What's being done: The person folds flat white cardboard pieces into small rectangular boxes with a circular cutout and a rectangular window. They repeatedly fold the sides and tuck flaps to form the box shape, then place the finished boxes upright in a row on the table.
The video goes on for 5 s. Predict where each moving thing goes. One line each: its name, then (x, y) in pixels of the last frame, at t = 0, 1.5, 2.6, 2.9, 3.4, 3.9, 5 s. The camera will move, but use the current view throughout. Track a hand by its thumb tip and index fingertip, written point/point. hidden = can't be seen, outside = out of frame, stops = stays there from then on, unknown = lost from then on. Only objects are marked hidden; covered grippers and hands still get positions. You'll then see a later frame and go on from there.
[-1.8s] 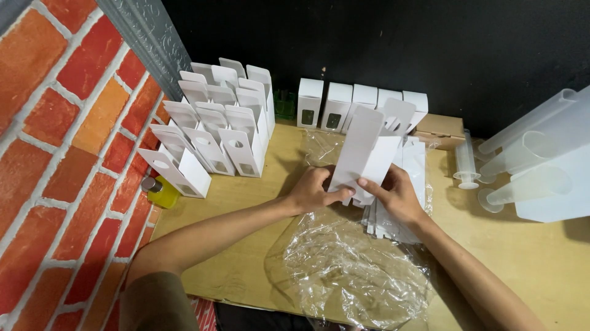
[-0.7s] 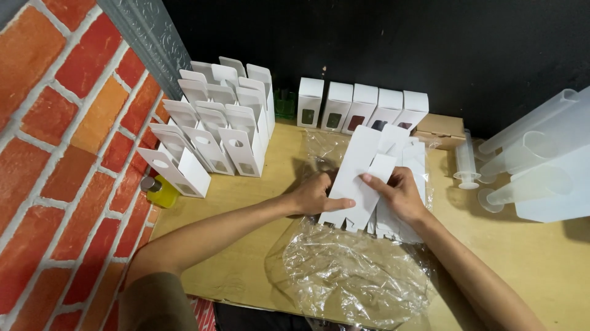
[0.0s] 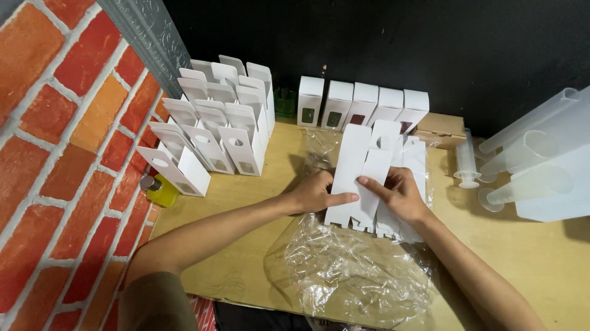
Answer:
white cardboard box with cutouts: (360, 178) (353, 154) (355, 158) (360, 150) (356, 154) (359, 159) (358, 160)
left hand: (357, 199)/(342, 207) (360, 176)/(337, 188) (348, 182)/(323, 194) (353, 171)/(321, 139) (357, 196)/(346, 153) (358, 188)/(336, 202) (355, 191)/(341, 190)
right hand: (354, 178)/(361, 189) (350, 181)/(350, 176) (357, 172)/(359, 189) (362, 166)/(355, 169) (362, 177)/(365, 150) (353, 180)/(364, 152) (350, 179)/(357, 179)

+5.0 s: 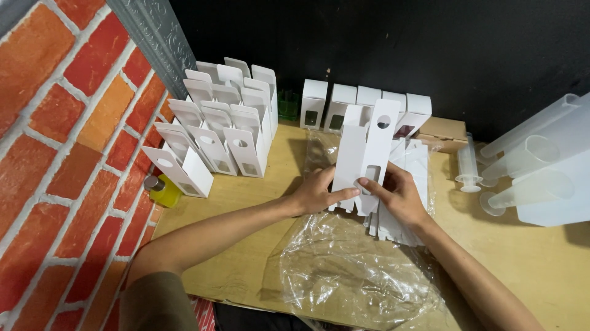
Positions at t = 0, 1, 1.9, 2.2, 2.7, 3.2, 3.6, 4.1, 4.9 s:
white cardboard box with cutouts: (362, 163) (364, 162) (374, 157) (374, 157) (376, 156) (362, 170) (359, 173) (361, 164) (361, 164)
left hand: (359, 193)/(344, 192) (361, 195)/(341, 192) (358, 175)/(353, 151) (362, 193)/(354, 151) (359, 209)/(355, 158) (358, 203)/(357, 176) (362, 202)/(350, 201) (360, 197)/(344, 193) (360, 194)/(357, 182)
right hand: (354, 181)/(361, 181) (349, 179)/(359, 181) (376, 173)/(366, 172) (377, 175)/(368, 162) (375, 176)/(368, 160) (357, 183)/(362, 174) (349, 183)/(359, 176) (349, 183)/(359, 181) (361, 177)/(356, 168)

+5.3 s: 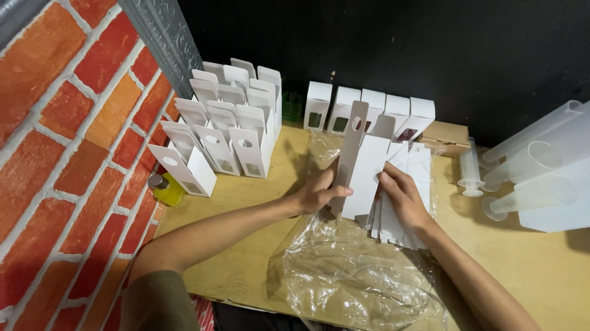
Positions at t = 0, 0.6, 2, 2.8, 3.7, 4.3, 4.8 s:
left hand: (361, 193)/(362, 174) (360, 193)/(366, 169) (355, 191)/(360, 180) (355, 183)/(332, 205) (357, 184)/(337, 204) stops
right hand: (380, 174)/(362, 165) (375, 176)/(363, 171) (356, 191)/(360, 168) (351, 189)/(363, 192) stops

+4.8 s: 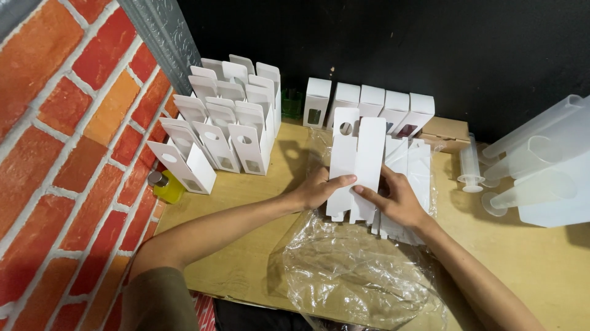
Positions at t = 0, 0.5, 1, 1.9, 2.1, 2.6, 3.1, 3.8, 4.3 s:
white cardboard box with cutouts: (356, 169) (357, 168) (348, 155) (357, 170) (359, 172) (362, 163) (349, 183) (350, 167) (353, 167)
left hand: (355, 181)/(337, 200) (354, 180)/(334, 198) (340, 162)/(351, 177) (356, 183)/(353, 185) (351, 183)/(342, 191) (355, 174)/(340, 195) (368, 203)/(363, 190) (351, 192)/(361, 173) (354, 184)/(345, 184)
right hand: (350, 186)/(361, 185) (350, 186)/(359, 179) (370, 171)/(368, 147) (350, 194)/(362, 194) (352, 191)/(363, 199) (355, 175)/(360, 183) (353, 197)/(354, 200) (353, 194)/(345, 187) (355, 190)/(362, 205)

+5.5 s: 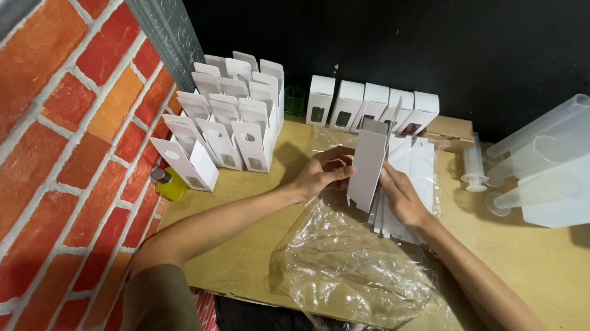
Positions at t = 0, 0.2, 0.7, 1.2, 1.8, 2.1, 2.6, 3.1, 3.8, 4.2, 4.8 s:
white cardboard box with cutouts: (369, 165) (371, 160) (375, 182) (382, 181) (377, 177) (375, 177) (376, 185) (374, 179) (377, 146) (369, 149) (366, 165)
left hand: (357, 170)/(359, 155) (356, 174)/(355, 152) (354, 189)/(360, 152) (354, 192)/(359, 155) (357, 188)/(362, 152) (357, 187)/(360, 152) (359, 191)/(364, 156) (355, 190)/(358, 152) (359, 190)/(354, 139) (355, 179)/(356, 135) (365, 190)/(365, 164)
right hand: (381, 169)/(360, 155) (361, 188)/(359, 157) (387, 211)/(379, 141) (383, 201)/(380, 141) (383, 197)/(380, 141) (382, 200)/(377, 142) (395, 213)/(375, 147) (375, 199)/(373, 151) (370, 177)/(373, 144) (368, 183)/(365, 163) (358, 183)/(364, 177)

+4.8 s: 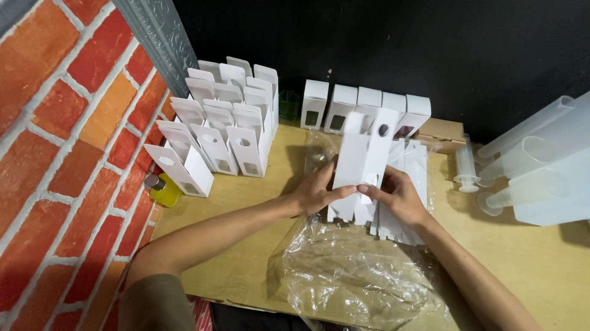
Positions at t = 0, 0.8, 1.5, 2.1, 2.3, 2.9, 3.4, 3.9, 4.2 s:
left hand: (360, 194)/(359, 167) (352, 191)/(330, 199) (360, 185)/(346, 158) (359, 195)/(342, 203) (355, 191)/(335, 199) (347, 187)/(333, 191) (350, 192)/(332, 199) (353, 189)/(332, 204) (348, 189)/(331, 204)
right hand: (353, 187)/(359, 180) (350, 184)/(359, 194) (365, 180)/(357, 167) (352, 184)/(360, 183) (351, 180)/(361, 183) (348, 181)/(360, 190) (348, 183)/(360, 192) stops

